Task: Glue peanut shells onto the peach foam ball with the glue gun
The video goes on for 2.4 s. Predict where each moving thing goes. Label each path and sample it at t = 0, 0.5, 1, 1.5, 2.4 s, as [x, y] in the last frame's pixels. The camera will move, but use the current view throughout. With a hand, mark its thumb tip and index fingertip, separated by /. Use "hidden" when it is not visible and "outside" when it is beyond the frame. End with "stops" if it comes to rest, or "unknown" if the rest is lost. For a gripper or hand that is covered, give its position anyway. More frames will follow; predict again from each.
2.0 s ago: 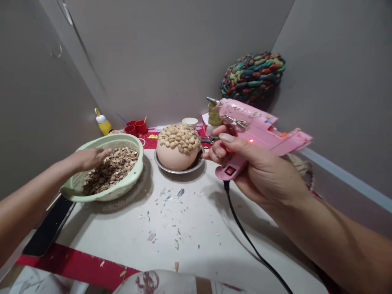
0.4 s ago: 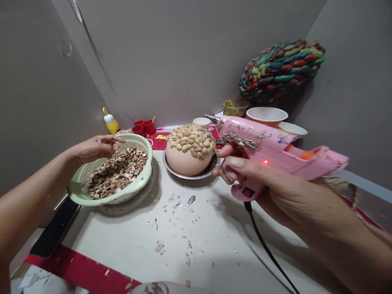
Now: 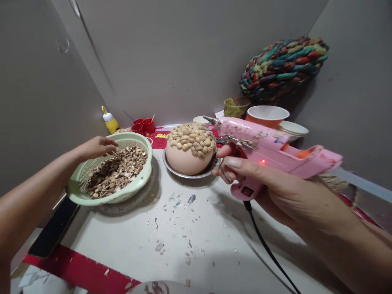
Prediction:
pink hot glue gun: [267, 149] [265, 153] [259, 155] [261, 154] [258, 154]
left hand: [119, 151]/[121, 149] [120, 146]/[119, 146] [119, 157]/[120, 154] [115, 159]/[117, 158] [118, 156]/[109, 155]
right hand: [222, 157]/[216, 153] [220, 161]/[213, 157] [220, 161]/[210, 160] stops

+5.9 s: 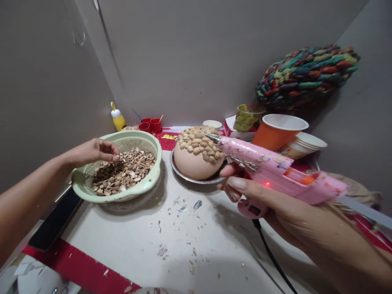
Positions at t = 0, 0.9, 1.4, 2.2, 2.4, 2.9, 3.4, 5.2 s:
pink hot glue gun: [273, 171] [359, 194] [281, 208] [297, 194] [302, 189] [276, 188] [304, 168] [271, 164]
small peanut shell: [116, 158] [228, 193] [233, 194] [240, 195] [241, 191] [237, 191] [227, 183] [230, 179]
left hand: [119, 161]/[118, 158] [231, 195]/[220, 186] [241, 195]/[233, 178] [246, 201]/[229, 183] [247, 195]/[229, 179] [242, 197]/[225, 180] [237, 184]/[220, 158] [229, 182]/[220, 166]
right hand: [225, 178]/[220, 173] [273, 202]/[291, 212] [278, 217]/[275, 217] unknown

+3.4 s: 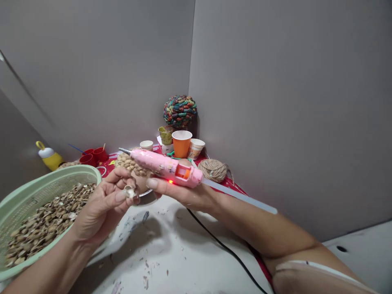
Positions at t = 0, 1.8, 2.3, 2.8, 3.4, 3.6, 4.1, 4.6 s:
pink hot glue gun: [165, 168] [158, 170] [155, 172] [158, 175] [162, 180] [171, 170] [178, 176] [168, 191]
small peanut shell: [130, 192] [138, 188] [140, 188] [139, 188] [141, 190] [132, 182] [118, 173] [120, 175]
left hand: [130, 190]/[128, 176] [139, 190]/[130, 181] [140, 194]/[132, 180] [142, 194]/[130, 183] [141, 190]/[132, 180] [131, 180]/[128, 172] [116, 176]/[115, 163] [119, 177]/[114, 163]
right hand: [142, 186]/[134, 175] [139, 183]/[132, 161] [140, 186]/[150, 193] [137, 189]/[139, 189] [142, 194]/[149, 195] [148, 184]/[158, 188] [155, 194]/[179, 194] [147, 205]/[173, 200]

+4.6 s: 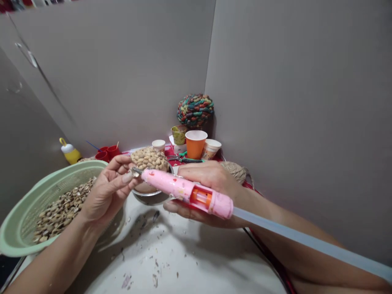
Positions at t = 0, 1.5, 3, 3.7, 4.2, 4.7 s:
pink hot glue gun: [184, 192] [179, 190] [179, 192] [176, 193] stops
left hand: [134, 174]/[129, 160] [134, 175]/[124, 159] [133, 173]/[120, 157] [135, 175]/[122, 158] [136, 176]/[121, 159] [131, 172]/[116, 156]
right hand: [162, 205]/[188, 201] [162, 198]/[185, 199] [164, 198]/[186, 200] [165, 202]/[183, 200] [163, 197]/[182, 200] [164, 197]/[181, 200]

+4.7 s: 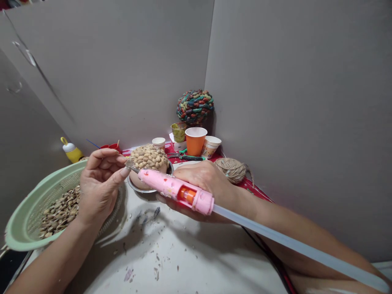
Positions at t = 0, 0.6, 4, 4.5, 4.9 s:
pink hot glue gun: [173, 189] [173, 189] [160, 135] stops
small peanut shell: [130, 165] [128, 162] [145, 169] [142, 168] [141, 170]
left hand: [130, 170]/[115, 154] [129, 167]/[116, 152] [146, 173]/[147, 170] [143, 169]/[143, 170] [140, 173]/[142, 169]
right hand: [162, 193]/[180, 196] [163, 195]/[178, 196] [151, 143]/[155, 149] [150, 145]/[156, 149] [151, 145]/[159, 149]

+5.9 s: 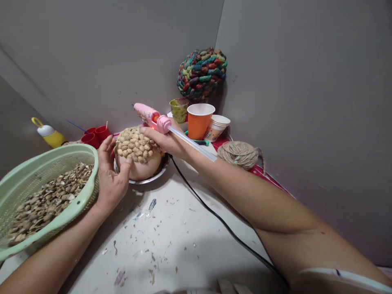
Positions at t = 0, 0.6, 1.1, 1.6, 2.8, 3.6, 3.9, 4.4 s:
pink hot glue gun: [153, 118] [153, 119] [179, 88] [201, 139] [204, 174] [210, 172] [213, 167] [213, 167]
left hand: [132, 158]/[114, 136] [129, 161]/[116, 139] [177, 263]/[196, 255] [173, 241]/[177, 250] outside [200, 288]/[205, 284] [186, 233]/[194, 218] [202, 287]/[206, 228]
right hand: [139, 130]/[145, 132] [139, 129]/[146, 133] [152, 93]/[152, 102] [172, 147]/[172, 153] [185, 179]/[187, 187] [192, 176]/[192, 182] [194, 169]/[194, 181] [194, 169]/[194, 181]

